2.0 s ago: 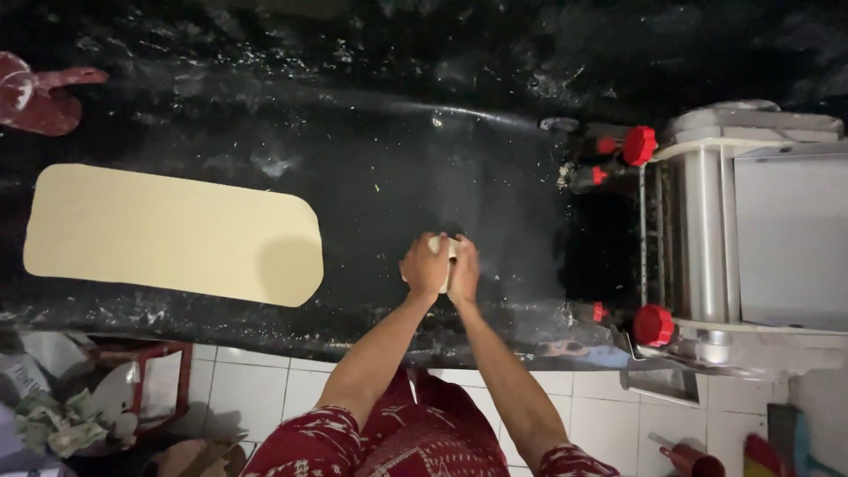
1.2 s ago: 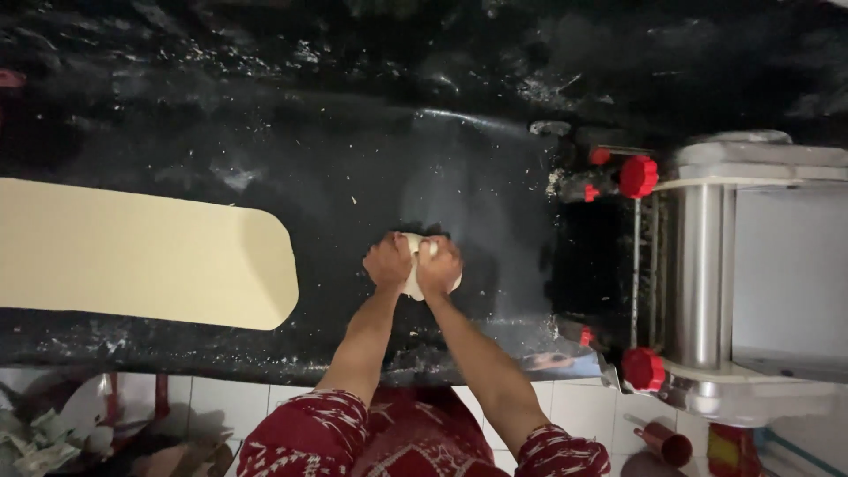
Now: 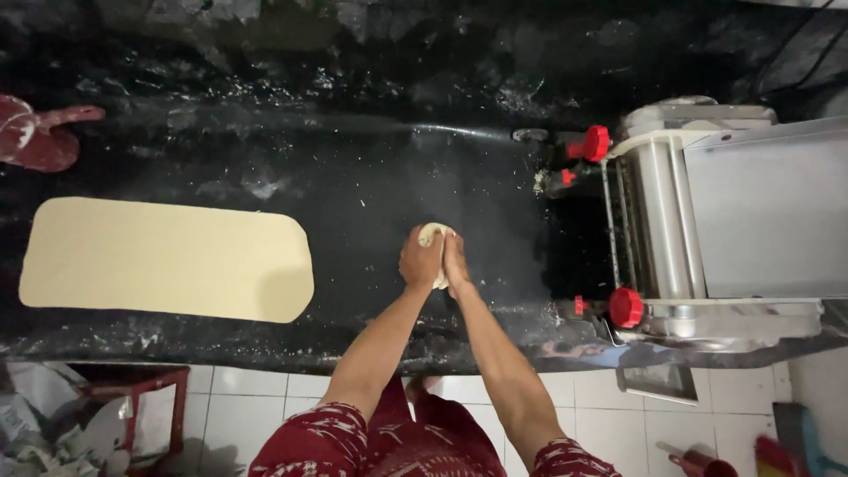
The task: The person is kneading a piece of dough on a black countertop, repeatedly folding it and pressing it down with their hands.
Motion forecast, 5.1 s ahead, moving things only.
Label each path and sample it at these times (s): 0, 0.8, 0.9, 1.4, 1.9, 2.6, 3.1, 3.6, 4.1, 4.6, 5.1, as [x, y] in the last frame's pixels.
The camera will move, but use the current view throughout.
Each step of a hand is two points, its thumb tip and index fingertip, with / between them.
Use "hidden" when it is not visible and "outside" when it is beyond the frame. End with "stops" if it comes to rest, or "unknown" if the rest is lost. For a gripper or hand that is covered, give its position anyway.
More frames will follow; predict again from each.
pale lump of dough: [436, 253] [425, 236] [425, 236] [433, 237] [433, 244] [428, 232] [427, 229] [429, 234] [426, 232] [429, 233] [420, 241]
left hand: [439, 231]/[424, 227] [416, 229]/[406, 225] [415, 230]/[406, 225] [428, 224]/[414, 221] [444, 240]/[418, 221] [430, 222]/[411, 216] [419, 228]/[410, 216] [420, 229]/[411, 215] [416, 230]/[409, 218] [418, 224]/[406, 216] [396, 248]/[402, 231]
right hand: [449, 227]/[450, 232] [436, 220]/[442, 221] [438, 221]/[442, 219] [452, 223]/[450, 218] [454, 232]/[449, 225] [443, 211]/[441, 204] [448, 209]/[442, 203] [427, 207]/[430, 202] [425, 210]/[430, 204] [430, 195]/[434, 203] [412, 248]/[423, 229]

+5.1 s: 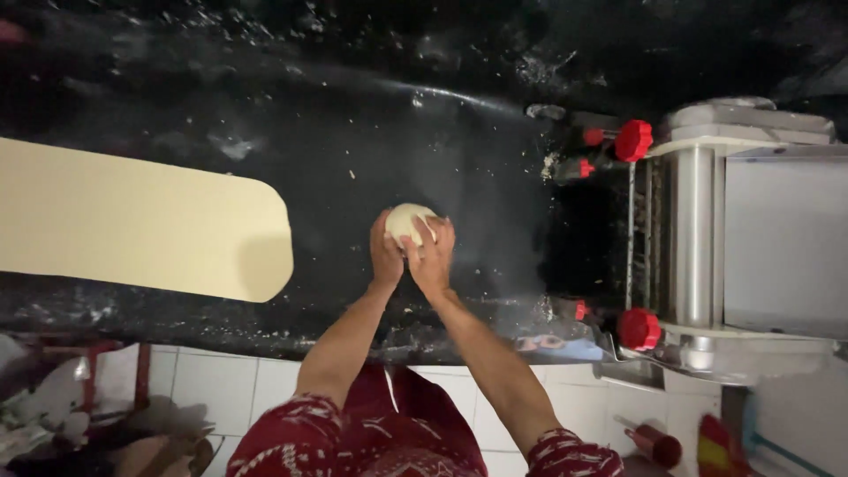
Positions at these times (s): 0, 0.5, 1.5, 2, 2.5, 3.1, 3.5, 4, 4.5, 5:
pale lump of dough: [411, 228] [417, 235] [405, 227] [403, 235] [409, 243] [400, 234] [403, 234] [405, 236] [406, 254] [405, 257]
left hand: [383, 233]/[390, 212] [402, 203]/[400, 213] [372, 217]/[382, 214] [374, 218]/[383, 214] [384, 218]/[385, 221] [370, 214]/[380, 219] [371, 210]/[378, 220] [370, 204]/[377, 215] [391, 230]/[376, 224] [394, 231]/[375, 232]
right hand: [401, 236]/[415, 215] [409, 251]/[412, 237] [424, 216]/[424, 207] [401, 245]/[424, 219] [422, 251]/[425, 238] [401, 208]/[409, 215] [413, 206]/[414, 212] [421, 208]/[418, 210] [411, 256]/[421, 240] [421, 239]/[421, 242]

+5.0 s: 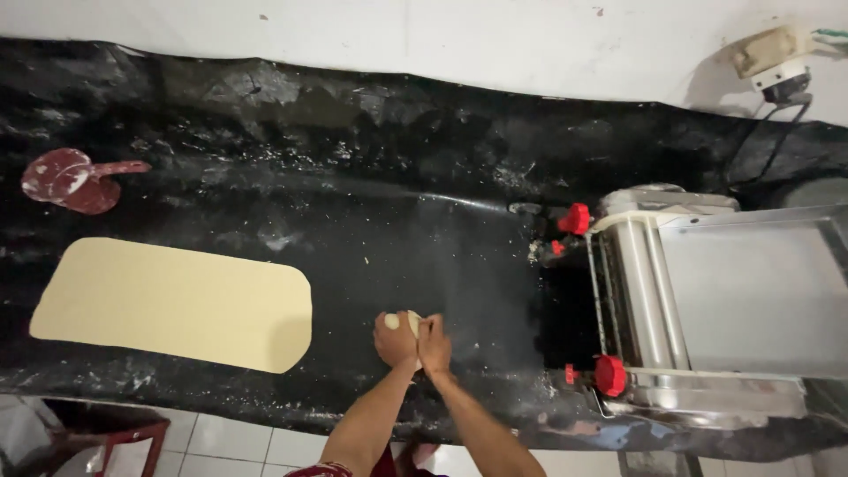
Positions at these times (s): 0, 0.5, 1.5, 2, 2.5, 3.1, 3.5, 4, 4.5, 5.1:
pale lump of dough: [409, 337] [403, 328] [414, 303] [417, 315] stops
left hand: [400, 312]/[384, 314] [387, 312]/[390, 311] [408, 281]/[405, 278] [411, 288]/[409, 290] [392, 310]/[394, 302] [396, 294]/[395, 297] [398, 297]/[394, 296] [386, 291]/[392, 292] [387, 294]/[392, 293] [405, 295]/[391, 287]
right hand: [423, 319]/[424, 323] [404, 314]/[411, 303] [413, 299]/[425, 283] [422, 299]/[427, 293] [408, 314]/[413, 304] [406, 327]/[411, 301] [418, 307]/[414, 302] [409, 298]/[414, 295] [418, 302]/[417, 301] [420, 303]/[423, 304]

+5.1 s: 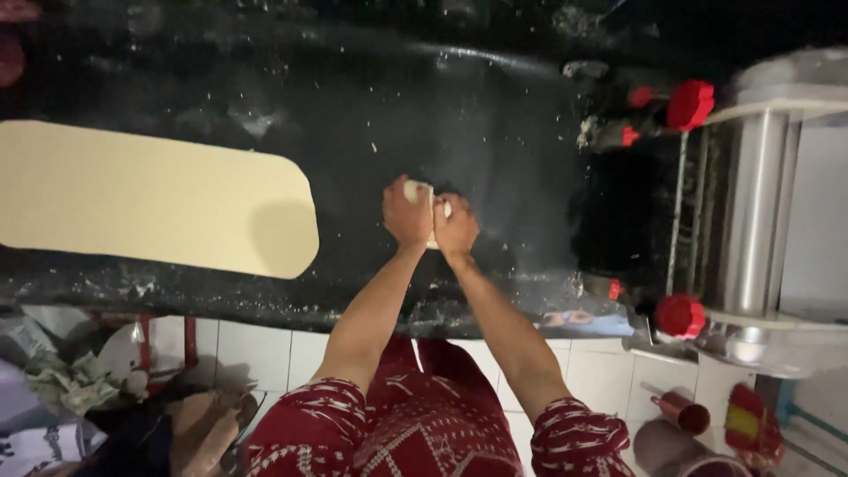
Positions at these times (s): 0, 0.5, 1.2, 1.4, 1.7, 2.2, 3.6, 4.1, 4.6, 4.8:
left hand: [420, 189]/[403, 178] [406, 177]/[406, 180] [438, 192]/[422, 189] [438, 196]/[428, 187] [428, 188]/[418, 195] [413, 180]/[409, 184] [419, 203]/[415, 205] [421, 184]/[417, 198] [429, 192]/[414, 193] [431, 195]/[420, 203]
right hand: [439, 199]/[441, 198] [437, 189]/[441, 193] [446, 200]/[445, 188] [441, 197]/[438, 189] [438, 188]/[440, 192] [446, 174]/[444, 177] [429, 207]/[445, 198] [448, 184]/[456, 192] [442, 217]/[451, 216] [438, 206]/[445, 197]

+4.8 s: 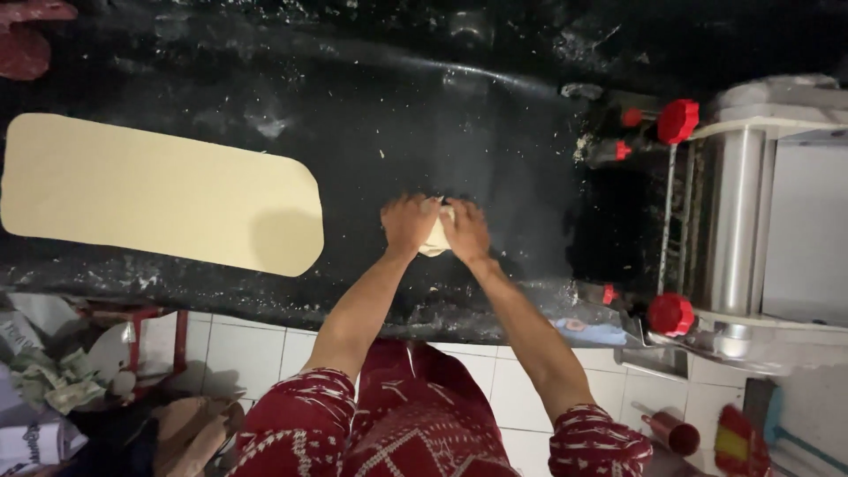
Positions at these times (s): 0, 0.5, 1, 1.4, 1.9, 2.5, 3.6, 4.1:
left hand: [434, 199]/[423, 206] [424, 186]/[416, 201] [419, 178]/[416, 194] [417, 181]/[417, 197] [420, 181]/[418, 193] [429, 185]/[419, 193] [441, 179]/[426, 182] [421, 165]/[420, 181]
right hand: [441, 210]/[448, 203] [439, 192]/[449, 199] [442, 189]/[451, 200] [436, 194]/[448, 197] [454, 192]/[456, 195] [424, 220]/[455, 190] [449, 209]/[453, 192] [442, 206]/[452, 190]

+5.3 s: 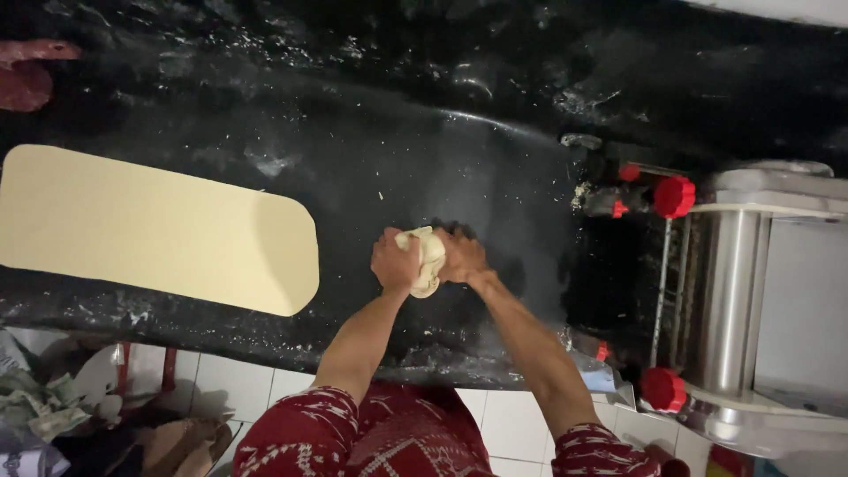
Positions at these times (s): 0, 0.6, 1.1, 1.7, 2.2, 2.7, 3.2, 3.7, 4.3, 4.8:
pale lump of dough: [423, 260] [433, 263] [421, 256] [413, 255] [417, 252] [412, 251] [408, 250] [402, 255] [383, 238] [382, 249]
left hand: [410, 236]/[398, 236] [404, 228]/[407, 230] [404, 248]/[406, 231] [407, 235]/[392, 227] [405, 227]/[391, 235] [377, 244]/[387, 241] [369, 244]/[381, 242] [402, 233]/[385, 226] [367, 208]/[356, 222] [356, 210]/[354, 222]
right hand: [439, 276]/[434, 234] [438, 283]/[448, 249] [403, 288]/[425, 244] [402, 289]/[413, 244] [425, 254]/[432, 237] [409, 268]/[436, 233] [398, 270]/[431, 229] [404, 272]/[423, 235] [385, 210]/[409, 211] [390, 246]/[399, 251]

